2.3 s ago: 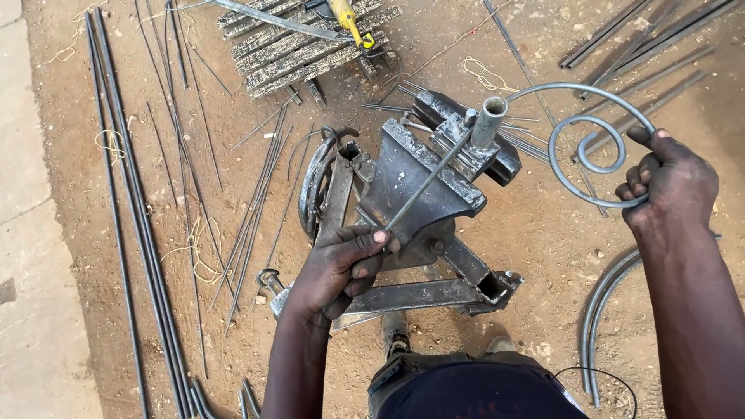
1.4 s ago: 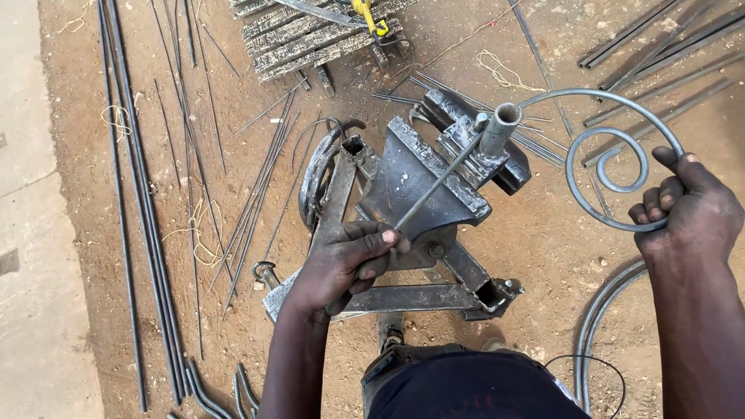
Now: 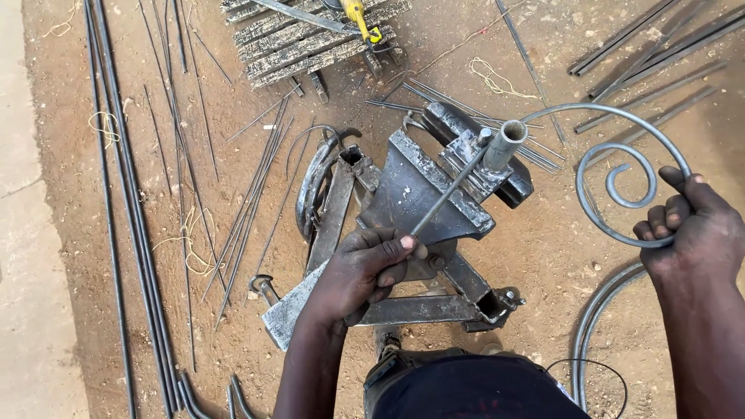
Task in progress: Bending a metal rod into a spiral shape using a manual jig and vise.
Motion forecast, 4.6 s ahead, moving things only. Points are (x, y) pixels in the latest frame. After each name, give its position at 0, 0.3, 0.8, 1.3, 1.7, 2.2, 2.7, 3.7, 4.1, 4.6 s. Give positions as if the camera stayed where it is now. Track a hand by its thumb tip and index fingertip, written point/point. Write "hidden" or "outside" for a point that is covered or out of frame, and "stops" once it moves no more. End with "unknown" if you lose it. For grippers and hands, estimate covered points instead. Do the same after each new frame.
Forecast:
gray metal rod with spiral end: (617, 112) (620, 124) (613, 119) (605, 114) (617, 110) (634, 114) (623, 109) outside (585, 287) (591, 370)
left hand: (410, 239)/(425, 256) (395, 250)/(409, 266) (404, 264)/(417, 277) (426, 277)/(439, 287) (429, 278)/(435, 292) (411, 220)/(425, 238) (416, 220)/(431, 237) (382, 238)/(395, 242) (380, 149)/(398, 147) (404, 150)/(427, 153)
right hand: (693, 178)/(662, 172) (682, 193)/(652, 187) (682, 181)/(653, 176) (678, 166)/(649, 161) (684, 167)/(652, 164) (696, 191)/(667, 184) (696, 188)/(666, 179) outside outside outside

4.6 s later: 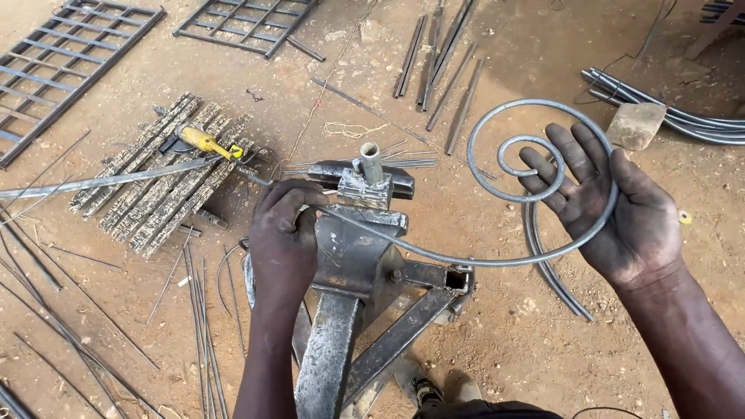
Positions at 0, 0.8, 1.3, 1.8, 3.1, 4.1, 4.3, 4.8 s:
gray metal rod with spiral end: (518, 262) (559, 383) outside outside outside (454, 407) (468, 389) (433, 401)
left hand: (309, 214)/(325, 205) (389, 268)/(411, 234) (341, 246)/(368, 242) (372, 373)/(391, 344) outside/(389, 396) (412, 387)/(386, 358) (438, 378)/(406, 354) (391, 360)/(379, 340)
right hand: (618, 148)/(575, 126) (620, 334)/(603, 289) outside/(484, 388) outside/(497, 406) (578, 407)/(527, 400) (584, 345)/(530, 354) (592, 318)/(547, 335) (539, 354)/(490, 354)

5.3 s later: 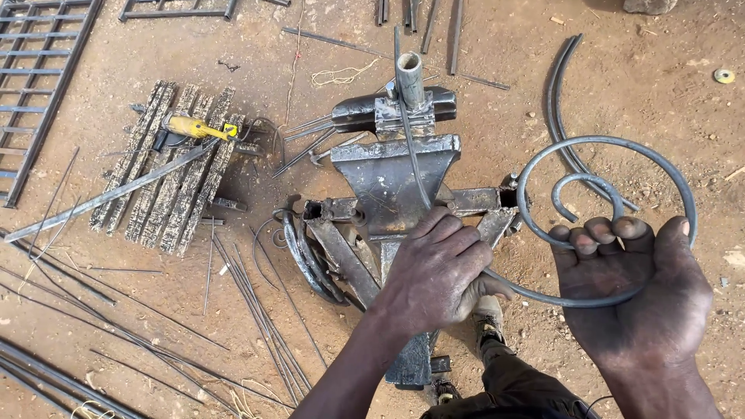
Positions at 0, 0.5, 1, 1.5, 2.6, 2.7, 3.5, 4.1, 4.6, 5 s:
gray metal rod with spiral end: (570, 303) (589, 273) (571, 278) (578, 258) (573, 255) (574, 248) (579, 239) (552, 233) (568, 211) (575, 203)
left hand: (520, 289)/(475, 266) (554, 265)/(503, 254) (510, 265)/(472, 242) (523, 264)/(492, 230) (500, 249)/(463, 222) (509, 241)/(470, 218) (528, 236)/(481, 207) (486, 222)/(450, 194) (504, 202)/(461, 189) (521, 207)/(471, 183)
right hand: (680, 216)/(631, 238) (699, 168)/(655, 198) (675, 193)/(618, 214) (676, 162)/(632, 193) (660, 167)/(608, 198) (666, 157)/(612, 189) (675, 147)/(621, 176) (642, 162)/(588, 180) (649, 124)/(601, 152) (648, 109)/(606, 140)

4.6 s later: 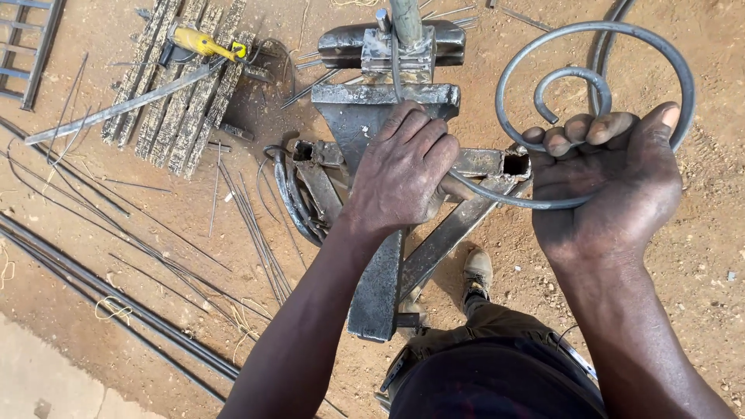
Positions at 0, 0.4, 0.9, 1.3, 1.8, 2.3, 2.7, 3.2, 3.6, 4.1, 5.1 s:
gray metal rod with spiral end: (549, 205) (559, 197) (531, 238) (541, 234) (568, 209) (564, 217) (528, 219) (525, 215) (539, 196) (548, 178) (570, 268)
left hand: (480, 184)/(441, 160) (496, 193)/(453, 155) (473, 221)/(440, 177) (483, 224)/(458, 176) (503, 209)/(462, 178) (493, 212)/(458, 173) (460, 202)/(434, 165) (448, 182)/(431, 165) (483, 189)/(443, 156) (505, 180)/(459, 154) (508, 253)/(487, 223)
right hand: (674, 114)/(603, 142) (681, 93)/(614, 127) (659, 158)/(594, 186) (671, 151)/(606, 178) (689, 95)/(637, 135) (693, 112)/(623, 153) (635, 151)/(570, 175) (633, 146)/(565, 167) (648, 109)/(585, 141) (650, 76)/(601, 111) (723, 199)/(649, 189)

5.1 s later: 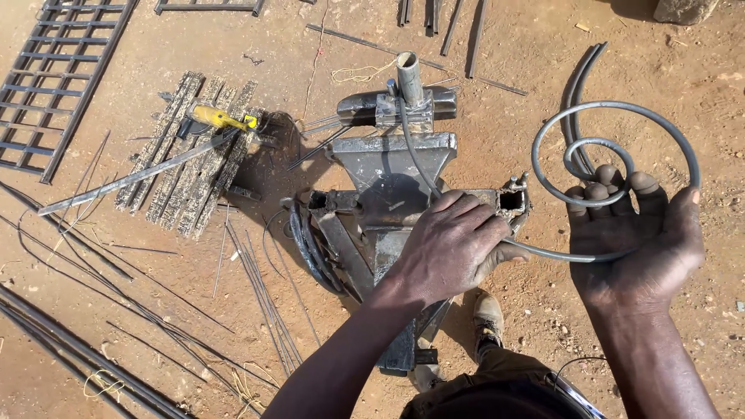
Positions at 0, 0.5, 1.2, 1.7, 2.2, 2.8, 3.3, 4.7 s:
gray metal rod with spiral end: (582, 258) (597, 272) (601, 253) (599, 296) (609, 306) (613, 270) (596, 324) (423, 221)
left hand: (526, 251)/(503, 229) (512, 258)/(489, 225) (537, 247)/(499, 225) (502, 261)/(489, 248) (534, 295)/(496, 272) (536, 256)/(518, 263) (507, 301)/(483, 252) (241, 363)/(240, 377)
right hand: (693, 187)/(633, 184) (702, 198)/(646, 201) (684, 165)/(654, 182) (687, 215)/(658, 230) (707, 221)/(673, 241) (687, 182)/(679, 190) (732, 249)/(672, 246) (523, 263)/(515, 246)

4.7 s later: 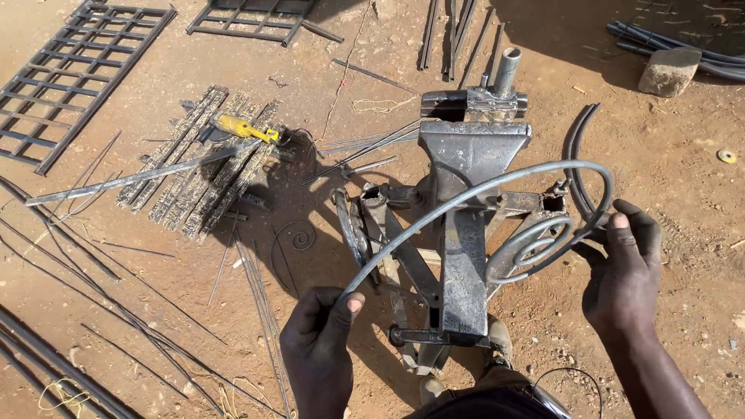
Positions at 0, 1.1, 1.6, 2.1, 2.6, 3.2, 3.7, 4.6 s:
gray metal rod with spiral end: (547, 166) (540, 113) (549, 20) (542, 57) (532, 52) (527, 38) stops
left hand: (356, 295)/(351, 311) (395, 290)/(409, 288) (453, 210)/(464, 204) (503, 219)/(508, 207) (539, 225)/(545, 214) (618, 186)/(615, 169) (622, 189)/(624, 179) (620, 187)/(607, 178)
right hand: (617, 218)/(606, 208) (586, 178)/(580, 145) (593, 70)/(577, 49) (576, 94)/(558, 81) (575, 81)/(549, 74) (554, 60)/(528, 59) (557, 54)/(529, 55) (559, 53)/(534, 53)

